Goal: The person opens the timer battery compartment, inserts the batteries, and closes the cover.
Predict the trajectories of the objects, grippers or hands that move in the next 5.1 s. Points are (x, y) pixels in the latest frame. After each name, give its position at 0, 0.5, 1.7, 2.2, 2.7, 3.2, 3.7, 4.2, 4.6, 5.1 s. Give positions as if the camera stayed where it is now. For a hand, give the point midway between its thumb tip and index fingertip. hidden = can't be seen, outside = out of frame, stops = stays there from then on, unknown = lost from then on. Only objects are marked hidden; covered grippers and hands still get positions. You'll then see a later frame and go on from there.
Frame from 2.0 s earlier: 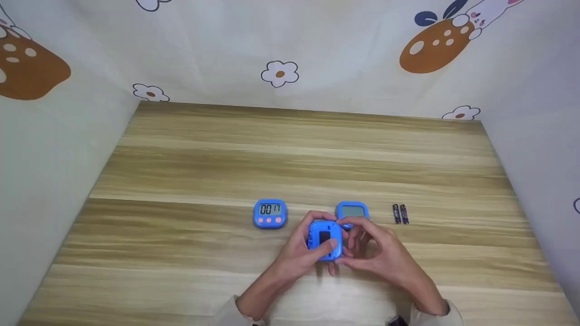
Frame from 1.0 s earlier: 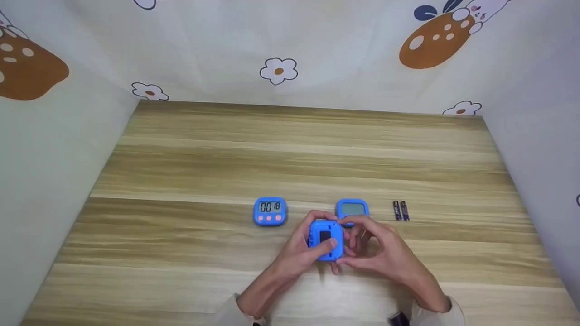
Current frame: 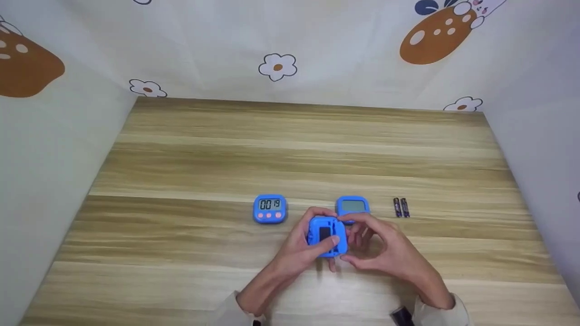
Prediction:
blue battery cover: (343, 237) (355, 232) (361, 243) stops
black AAA battery: (397, 207) (397, 207) (397, 208) (386, 209) (342, 234) (341, 233) (339, 231) (338, 231) (341, 230) (337, 227)
left hand: (332, 230) (323, 219) (326, 221) (327, 222) (330, 226) (333, 228) (335, 231) (334, 232) (336, 234) (330, 229)
right hand: (339, 242) (353, 236) (393, 212) (383, 214) (343, 237) (339, 238) (343, 234) (338, 233) (341, 231) (359, 241)

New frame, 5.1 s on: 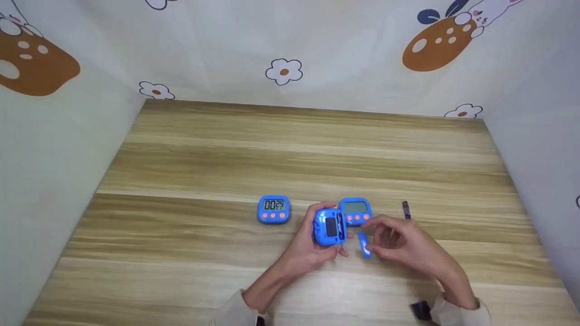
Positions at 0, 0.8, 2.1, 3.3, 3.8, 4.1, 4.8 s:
blue battery cover: (364, 244) (365, 244) (348, 234) stops
right hand: (362, 241) (360, 248) (349, 238) stops

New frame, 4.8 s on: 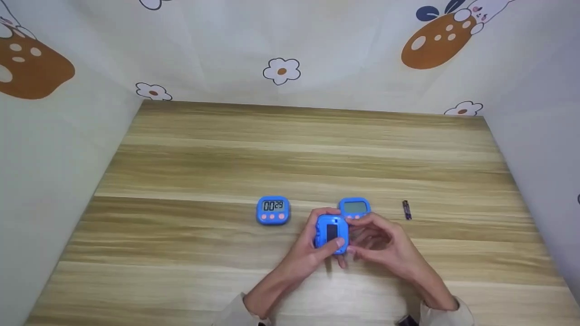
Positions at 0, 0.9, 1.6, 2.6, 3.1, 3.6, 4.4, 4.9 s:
blue digital timer: (332, 234) (332, 235) (335, 236) (343, 232) (333, 225) (322, 213) stops
blue digital timer: (355, 210) (355, 210) (355, 210) (355, 210) (355, 210) (355, 210) (360, 219) (344, 237)
blue battery cover: (344, 235) (338, 246) (336, 248) hidden hidden hidden hidden hidden
left hand: (337, 228) (334, 233) (336, 239) (338, 236) (328, 228) (318, 215) (329, 226) (339, 235)
right hand: (347, 240) (346, 235) (345, 239) (346, 237) (337, 228) (325, 215) (356, 222) (345, 237)

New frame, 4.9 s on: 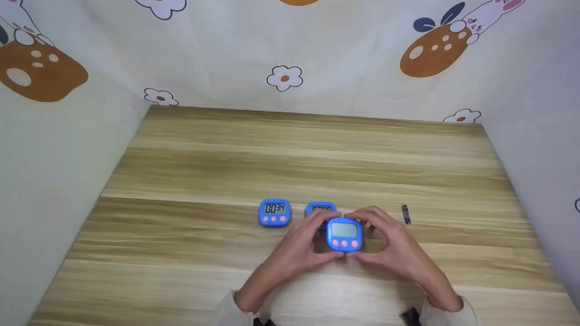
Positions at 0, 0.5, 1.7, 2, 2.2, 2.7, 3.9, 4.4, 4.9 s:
blue digital timer: (343, 235) (343, 235) (337, 233) (337, 234) (338, 232) (338, 225) (334, 233) (329, 241) (327, 241)
blue battery cover: hidden hidden (338, 247) (338, 247) (338, 245) (346, 236) (347, 235) (342, 243) (344, 245)
left hand: (339, 237) (337, 238) (336, 237) (336, 238) (335, 236) (327, 230) (332, 238) stops
right hand: (345, 238) (343, 238) (344, 239) (345, 241) (347, 237) (358, 230) (347, 240) (342, 248) (341, 248)

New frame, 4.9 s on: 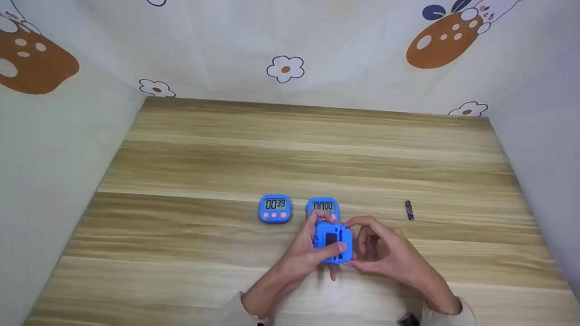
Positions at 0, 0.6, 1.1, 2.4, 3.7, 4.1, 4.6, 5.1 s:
blue battery cover: (347, 244) (350, 240) (365, 230) stops
black AAA battery: (409, 210) (409, 210) (409, 210) (409, 210) (403, 211) (386, 219) (350, 244) (340, 240)
right hand: (344, 247) (350, 244) (362, 233) (374, 225) (402, 215) (384, 224) (350, 246) (339, 243)

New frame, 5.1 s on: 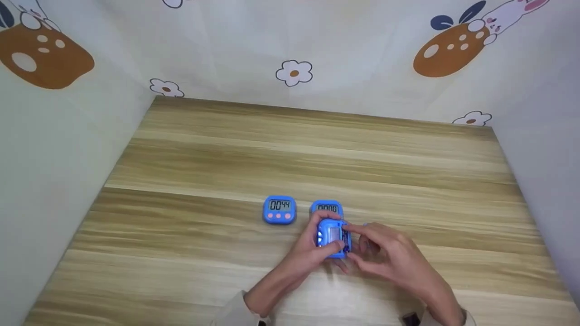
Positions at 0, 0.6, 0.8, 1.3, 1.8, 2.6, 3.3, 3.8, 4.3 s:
blue battery cover: (367, 235) (367, 235) (367, 235) hidden hidden (368, 235) (369, 235) (357, 232) (351, 233)
right hand: (343, 246) (350, 241) (351, 243) (349, 240) (346, 241) (365, 237) (365, 239) (358, 234) (351, 235)

